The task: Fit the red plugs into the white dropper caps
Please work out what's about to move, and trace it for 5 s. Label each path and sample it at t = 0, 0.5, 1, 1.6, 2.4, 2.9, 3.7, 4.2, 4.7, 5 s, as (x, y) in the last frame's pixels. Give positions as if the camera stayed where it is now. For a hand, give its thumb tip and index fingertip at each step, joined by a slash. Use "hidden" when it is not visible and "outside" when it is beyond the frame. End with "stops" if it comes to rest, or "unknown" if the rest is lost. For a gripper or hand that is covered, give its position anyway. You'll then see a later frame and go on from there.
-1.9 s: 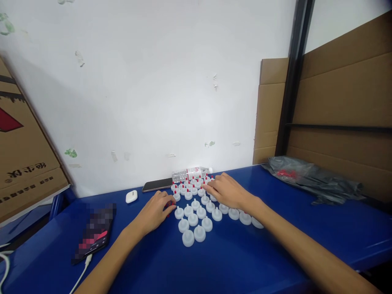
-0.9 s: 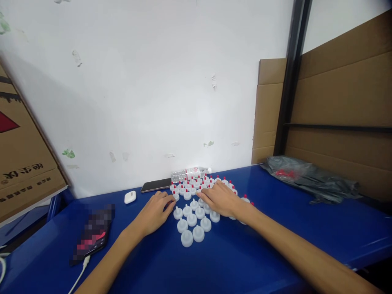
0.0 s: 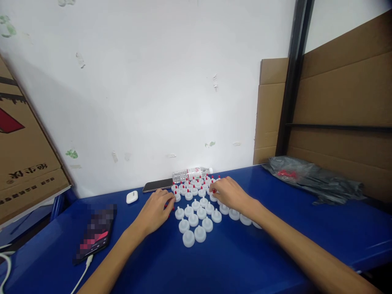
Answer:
white dropper cap: (213, 196) (200, 181) (198, 193) (195, 200) (193, 201) (192, 200) (208, 191) (211, 198) stops
left hand: (175, 198)/(176, 204) (177, 196)/(180, 199) (186, 204)/(196, 195) (183, 205)/(192, 204) (182, 202)/(184, 200) (187, 203)/(184, 209) (167, 194)/(169, 198) (169, 198)/(171, 202) (175, 205)/(176, 206) (175, 205)/(177, 206)
right hand: (216, 191)/(212, 194) (208, 185)/(196, 175) (198, 196)/(184, 182) (195, 205)/(182, 185) (190, 210)/(184, 192) (195, 208)/(193, 210) (207, 189)/(208, 192) (206, 194)/(219, 201) (215, 195)/(219, 193) (217, 201)/(222, 199)

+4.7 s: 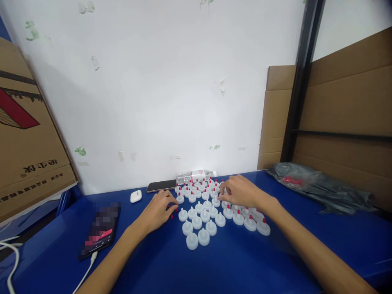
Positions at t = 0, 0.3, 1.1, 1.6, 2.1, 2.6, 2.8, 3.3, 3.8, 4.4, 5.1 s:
bunch of white dropper caps: (200, 225) (200, 225) (200, 225) (200, 225) (204, 221) (205, 217) (204, 217) (203, 217) (201, 219) stops
white dropper cap: (228, 212) (228, 212) (229, 205) hidden hidden hidden hidden (229, 206) (225, 201) (200, 204) (198, 200)
small red plug: hidden hidden hidden hidden hidden hidden hidden hidden (224, 194) (198, 205) (191, 199)
left hand: (178, 206)/(180, 207) (179, 206)/(180, 208) (177, 206)/(178, 211) (202, 233)/(199, 194) (208, 237)/(205, 200) (207, 238)/(203, 199) (208, 239)/(204, 202) (201, 221)/(202, 204) (182, 198)/(189, 192) (198, 212)/(200, 204) (195, 202)/(193, 209)
right hand: (219, 198)/(223, 196) (221, 205)/(226, 203) (231, 204)/(231, 202) (222, 233)/(202, 197) (212, 238)/(198, 203) (213, 222)/(205, 193) (215, 226)/(207, 199) (212, 197)/(212, 189) (221, 198)/(219, 197) (195, 215)/(190, 197) (201, 204)/(192, 197)

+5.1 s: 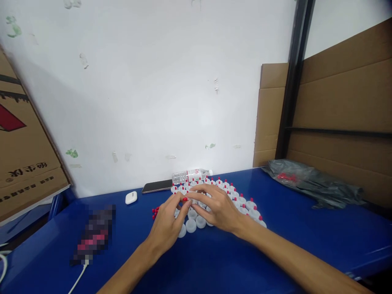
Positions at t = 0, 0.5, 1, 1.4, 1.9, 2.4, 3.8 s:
white dropper cap: (192, 200) (191, 200) (217, 171) (213, 186) (220, 206) (216, 209) hidden
left hand: (189, 202)/(187, 209) (188, 203)/(185, 214) (167, 189)/(162, 201) (169, 200)/(170, 202) (168, 199)/(171, 203) (170, 201)/(173, 202) (188, 205)/(186, 203)
right hand: (195, 204)/(186, 197) (193, 207)/(187, 202) (216, 175)/(214, 169) (209, 190)/(210, 186) (217, 206)/(218, 205) (218, 206)/(216, 207) (198, 202)/(194, 202)

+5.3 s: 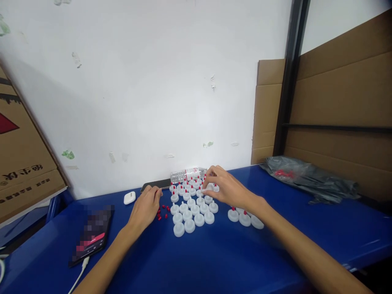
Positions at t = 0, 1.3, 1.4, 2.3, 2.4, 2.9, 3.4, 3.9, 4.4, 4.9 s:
white dropper cap: (209, 188) (219, 215) stops
white dropper cap: hidden (219, 183) (214, 174) (217, 173) (219, 173) (216, 197) stops
white dropper cap: hidden hidden hidden (225, 194) (225, 194) (225, 194) (226, 193) (211, 184) (191, 201) (214, 169)
left hand: (161, 190)/(162, 196) (167, 199)/(167, 206) (166, 195)/(166, 203) (176, 198)/(172, 213) (174, 197)/(169, 208) (167, 198)/(168, 202) (165, 203)/(169, 203) (176, 197)/(177, 199) (187, 205)/(185, 212) (166, 186)/(162, 201)
right hand: (205, 193)/(205, 190) (222, 181)/(221, 182) (219, 176)/(216, 175) (215, 174)/(213, 172) (218, 174)/(217, 172) (217, 196)/(216, 197) (227, 192)/(227, 192) (208, 187)/(206, 188) (191, 208)/(186, 197) (216, 172)/(216, 171)

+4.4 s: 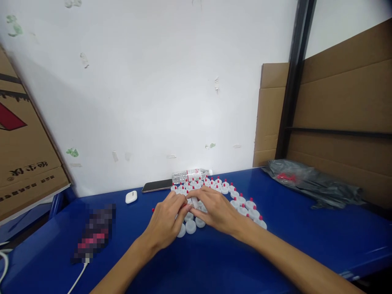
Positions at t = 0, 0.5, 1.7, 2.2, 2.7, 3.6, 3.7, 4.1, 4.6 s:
white dropper cap: (193, 202) (216, 170) (224, 197) stops
white dropper cap: hidden hidden (233, 195) (232, 173) (192, 199) (186, 194) (186, 194) (236, 164) (233, 188)
small red plug: hidden hidden (233, 188) (216, 193) (191, 201) hidden hidden hidden hidden
left hand: (189, 206)/(187, 213) (168, 186)/(164, 201) (164, 199)/(165, 203) (168, 195)/(170, 199) (189, 205)/(184, 203) (182, 190)/(180, 211) (178, 191)/(177, 212) (156, 186)/(153, 197) (159, 186)/(158, 190)
right hand: (193, 208)/(188, 197) (218, 174)/(218, 172) (233, 198)/(234, 194) (227, 174)/(225, 166) (195, 205)/(186, 183) (189, 199)/(181, 189) (194, 194)/(185, 186) (234, 164)/(232, 163) (231, 188)/(233, 187)

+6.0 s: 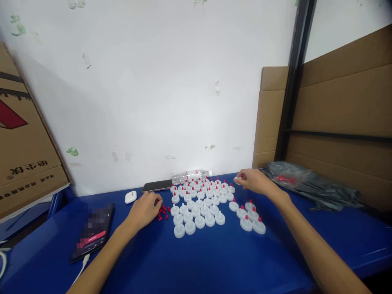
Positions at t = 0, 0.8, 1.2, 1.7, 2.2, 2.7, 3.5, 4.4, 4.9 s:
white dropper cap: (239, 179) (205, 194) (198, 208) (203, 192) (223, 198) (222, 208) stops
white dropper cap: (233, 206) (233, 206) (233, 206) (233, 206) (233, 206) (233, 206) (219, 184) (194, 207) (213, 185)
small red plug: (241, 175) (200, 192) (191, 207) hidden hidden hidden hidden hidden hidden
small red plug: (234, 200) (234, 200) (234, 200) (234, 200) (234, 200) (234, 200) (219, 178) (186, 209) hidden
left hand: (161, 200)/(162, 206) (182, 200)/(180, 200) (192, 211)/(192, 213) (181, 194)/(174, 210) (168, 195)/(169, 200) (167, 197)/(169, 197) (169, 194)/(173, 195) (188, 211)/(187, 212) (170, 194)/(163, 211)
right hand: (237, 180)/(239, 182) (203, 201)/(202, 190) (197, 215)/(195, 204) (207, 194)/(203, 197) (220, 196)/(220, 195) (230, 200)/(229, 195) (221, 187)/(219, 180) (192, 219)/(189, 203) (212, 188)/(206, 182)

